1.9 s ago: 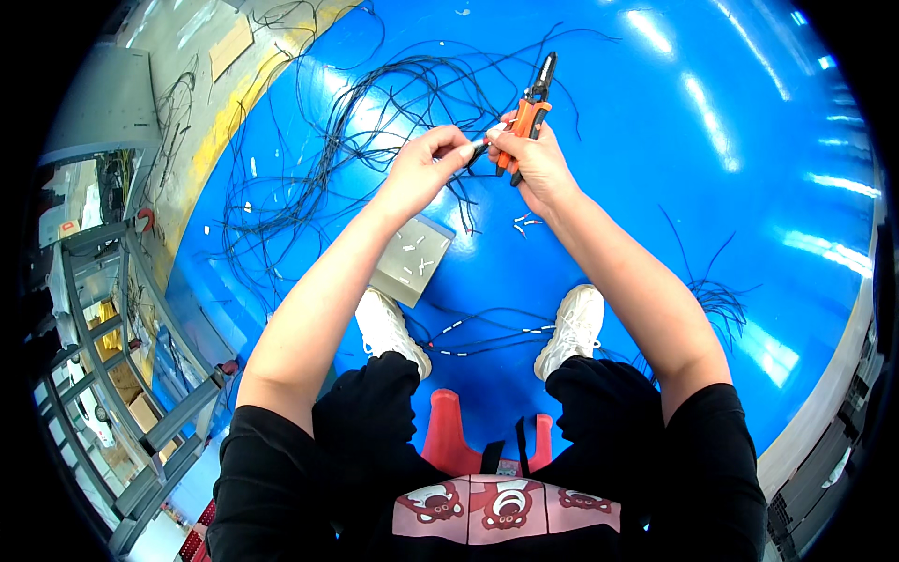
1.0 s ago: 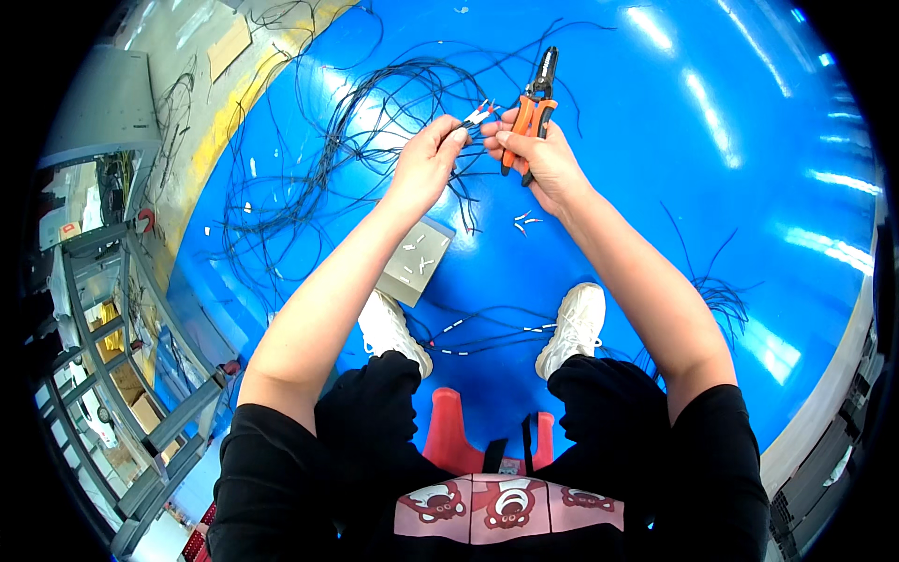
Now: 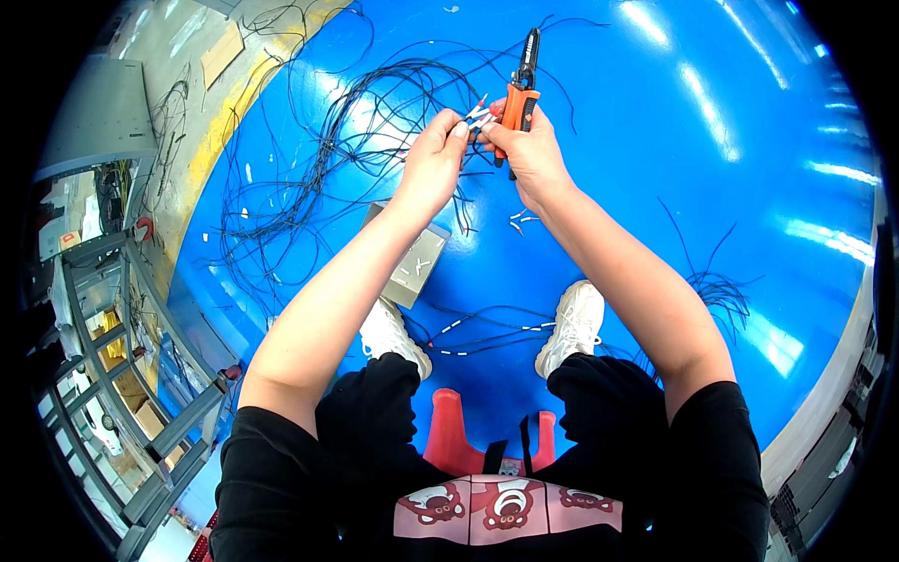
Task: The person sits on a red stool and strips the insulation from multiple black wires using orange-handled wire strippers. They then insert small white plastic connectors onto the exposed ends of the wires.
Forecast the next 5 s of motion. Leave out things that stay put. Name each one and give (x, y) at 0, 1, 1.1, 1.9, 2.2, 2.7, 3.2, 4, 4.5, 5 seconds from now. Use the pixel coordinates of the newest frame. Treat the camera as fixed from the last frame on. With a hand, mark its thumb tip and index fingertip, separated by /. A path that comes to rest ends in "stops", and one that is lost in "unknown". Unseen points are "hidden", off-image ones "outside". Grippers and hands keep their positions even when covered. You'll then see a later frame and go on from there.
orange-handled wire stripper: (521, 98) (516, 104) (518, 104) (535, 97) (528, 102) (541, 107) (538, 108) (537, 102) stops
bunch of black wires: (468, 126) (466, 119) (467, 119) (469, 128) (469, 128) (485, 138) (485, 141) (484, 139) (476, 133) (474, 134)
left hand: (467, 126)/(468, 140) (467, 120)/(467, 128) (470, 120)/(470, 129) (469, 133)/(465, 144) (473, 133)/(470, 146) (482, 136)/(484, 150) (484, 142)/(485, 142) (484, 140)/(484, 153) (478, 135)/(478, 147) (477, 136)/(476, 149)
right hand: (481, 126)/(493, 111) (483, 124)/(492, 118) (481, 126)/(491, 119) (497, 120)/(508, 109) (490, 134)/(501, 114) (499, 132)/(514, 119) (502, 129)/(516, 118) (499, 126)/(512, 115) stops

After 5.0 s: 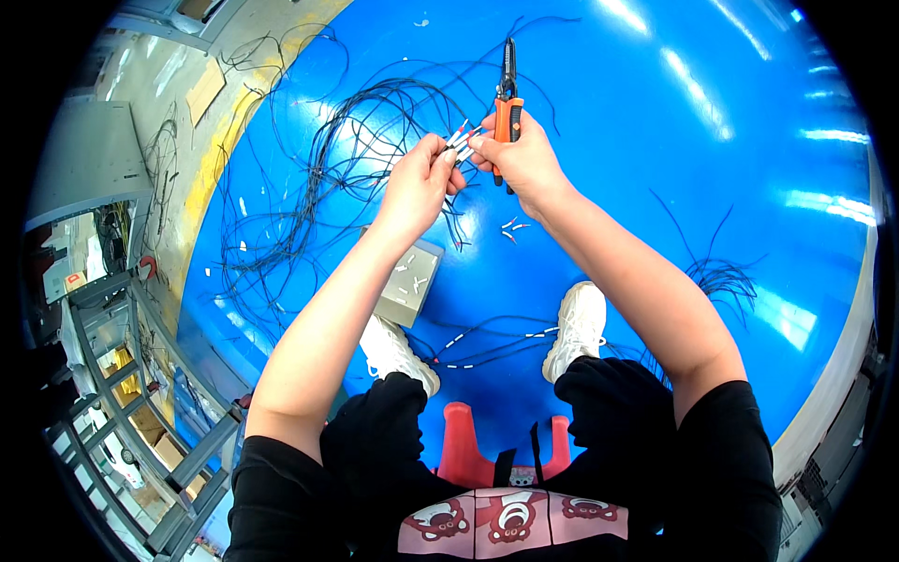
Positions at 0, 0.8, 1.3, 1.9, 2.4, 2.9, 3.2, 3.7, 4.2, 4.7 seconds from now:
orange-handled wire stripper: (507, 108) (503, 114) (541, 122) (506, 201) (507, 192) (515, 217) (521, 224) (519, 224) (517, 234) (519, 238)
bunch of black wires: (451, 150) (465, 160) (467, 151) (474, 149) (485, 160) (495, 191) (503, 197) (503, 198) (503, 205) (499, 213)
left hand: (454, 153)/(454, 165) (468, 161)/(472, 176) (465, 159)/(470, 179) (470, 159)/(475, 174) (489, 164)/(493, 186) (498, 190)/(498, 209) (506, 196)/(503, 206) (503, 199)/(499, 207) (505, 206)/(501, 212) (505, 215)/(502, 220)
right hand: (471, 137)/(485, 124) (470, 147)/(484, 131) (515, 135)/(520, 132) (507, 231)/(506, 221) (509, 225)/(502, 213) (510, 245)/(511, 239) (518, 253)/(519, 248) (512, 245)/(511, 237) (508, 253)/(507, 251) (512, 259)/(509, 251)

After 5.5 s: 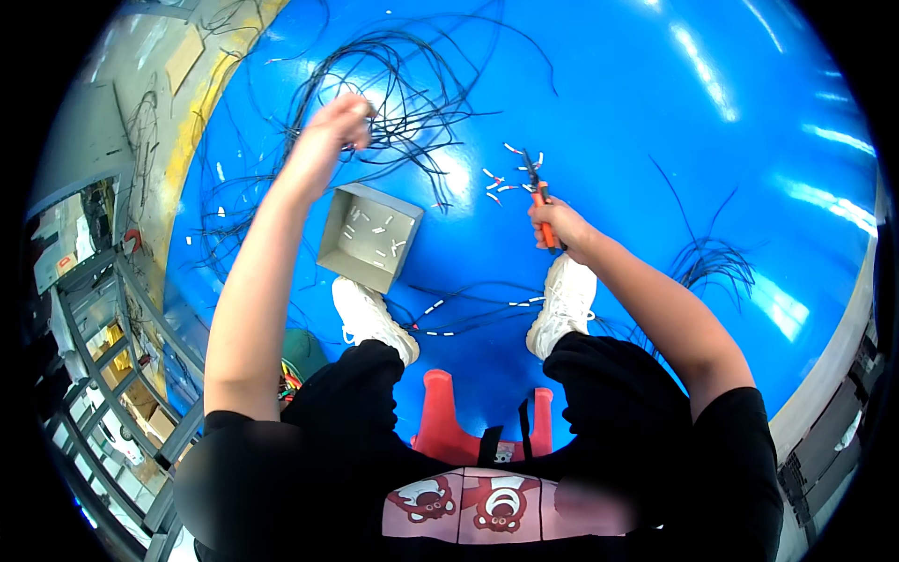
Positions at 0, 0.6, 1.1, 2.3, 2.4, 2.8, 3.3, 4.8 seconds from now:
orange-handled wire stripper: (539, 197) (541, 189) (534, 183) (535, 172) (540, 158) (531, 91) (323, 143) (233, 225)
small bunch of black wires: hidden hidden (307, 159) (298, 147) (288, 142) (118, 206) (153, 205) (255, 229)
left hand: (366, 104)/(374, 113) (229, 217)/(227, 198) (311, 165)/(312, 156) (307, 155)/(303, 152) (297, 151)/(294, 149) (123, 204)/(115, 195) (180, 226)/(145, 197) (292, 234)/(262, 183)
right hand: (531, 216)/(532, 212) (536, 211)/(534, 203) (531, 207)/(529, 196) (532, 200)/(525, 183) (539, 191)/(530, 171) (469, 224)/(466, 118) (309, 218)/(317, 168) (244, 258)/(243, 225)

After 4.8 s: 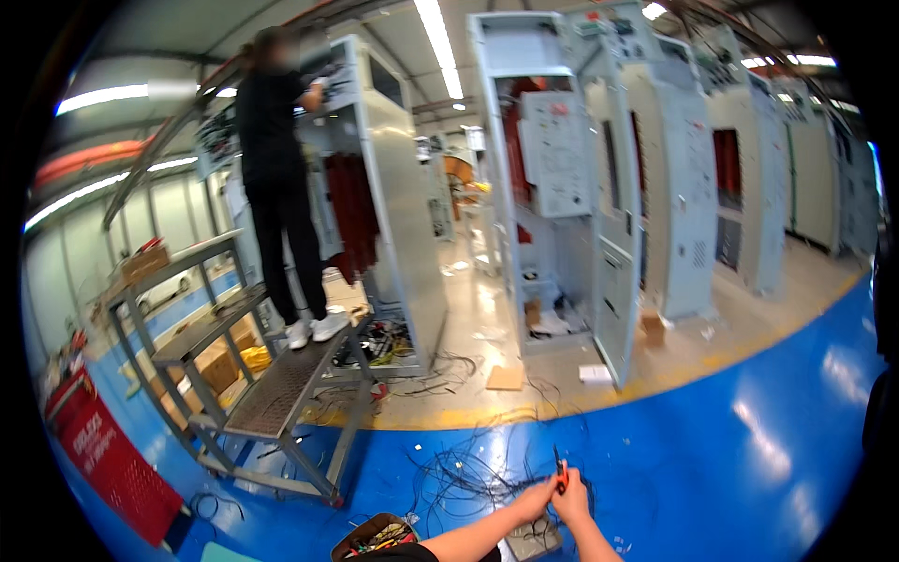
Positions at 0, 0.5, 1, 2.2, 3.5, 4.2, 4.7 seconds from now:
orange-handled wire stripper: (562, 475) (558, 476) (589, 473) (626, 468) (606, 560) outside outside
small bunch of black wires: (551, 483) (548, 482) (572, 479) (592, 483) (612, 543) outside (521, 457)
left hand: (544, 498)/(559, 476) (550, 494)/(560, 476) (570, 487)/(568, 477) (591, 486)/(590, 492) (612, 546)/(611, 547) outside (528, 445)/(524, 445)
right hand: (552, 484)/(564, 477) (549, 482)/(562, 477) (570, 476)/(584, 473) (607, 474)/(615, 471) outside outside outside

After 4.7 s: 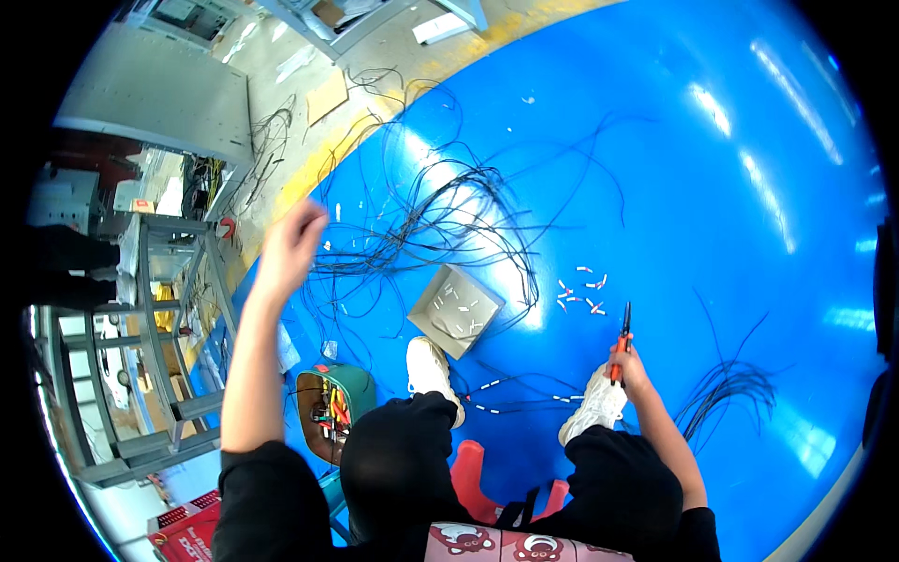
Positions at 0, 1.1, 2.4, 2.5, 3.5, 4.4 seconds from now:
orange-handled wire stripper: (622, 344) (601, 341) (531, 183) (533, 181) (520, 187) (519, 186)
black wire with white sleeves: hidden hidden hidden hidden (364, 127) (344, 109)
left hand: (325, 220)/(322, 221) (527, 270)/(531, 265) (368, 170)/(367, 163) (372, 164)/(370, 157) (346, 126)/(355, 128) (327, 109)/(333, 107)
right hand: (611, 358)/(613, 348) (597, 360)/(594, 345) (527, 201)/(537, 190) (526, 199)/(538, 188) (521, 203)/(531, 176) (518, 200)/(531, 178)

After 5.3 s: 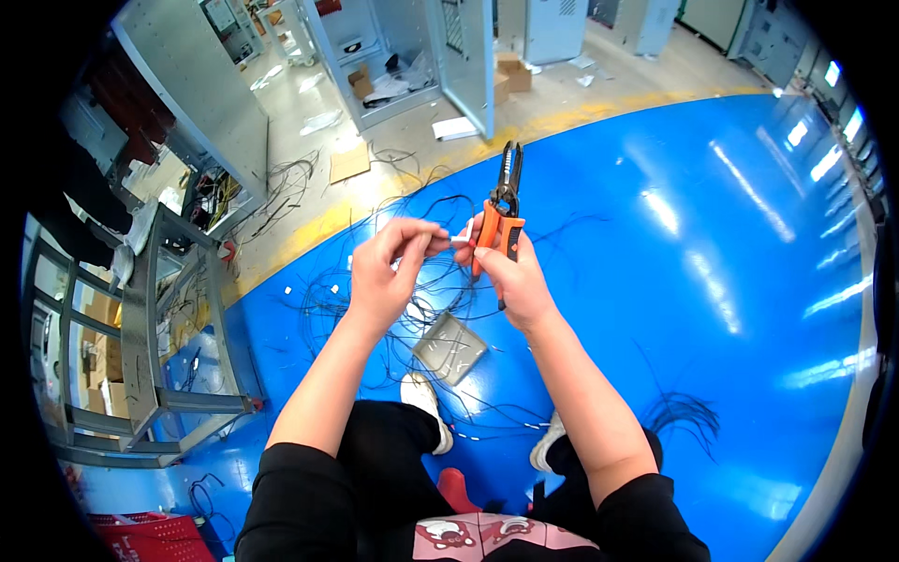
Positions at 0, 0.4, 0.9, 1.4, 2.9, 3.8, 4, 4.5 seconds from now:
orange-handled wire stripper: (501, 218) (540, 323) (578, 323) (584, 359) (564, 387) (556, 362) (539, 290) (509, 281)
black wire with white sleeves: (448, 239) (440, 370) (530, 346) (561, 316) (549, 358) hidden hidden hidden
left hand: (424, 237)/(432, 231) (416, 380)/(422, 373) (525, 377)/(518, 348) (556, 317)/(558, 319) (549, 367)/(549, 368) (400, 253)/(395, 245) (416, 235)/(402, 227) (404, 205)/(387, 192)
right hand: (470, 247)/(477, 223) (487, 369)/(494, 330) (555, 359)/(559, 336) (574, 374)/(576, 365) (559, 396)/(557, 393) (560, 375)/(552, 363) (540, 305)/(538, 291) (511, 293)/(519, 276)

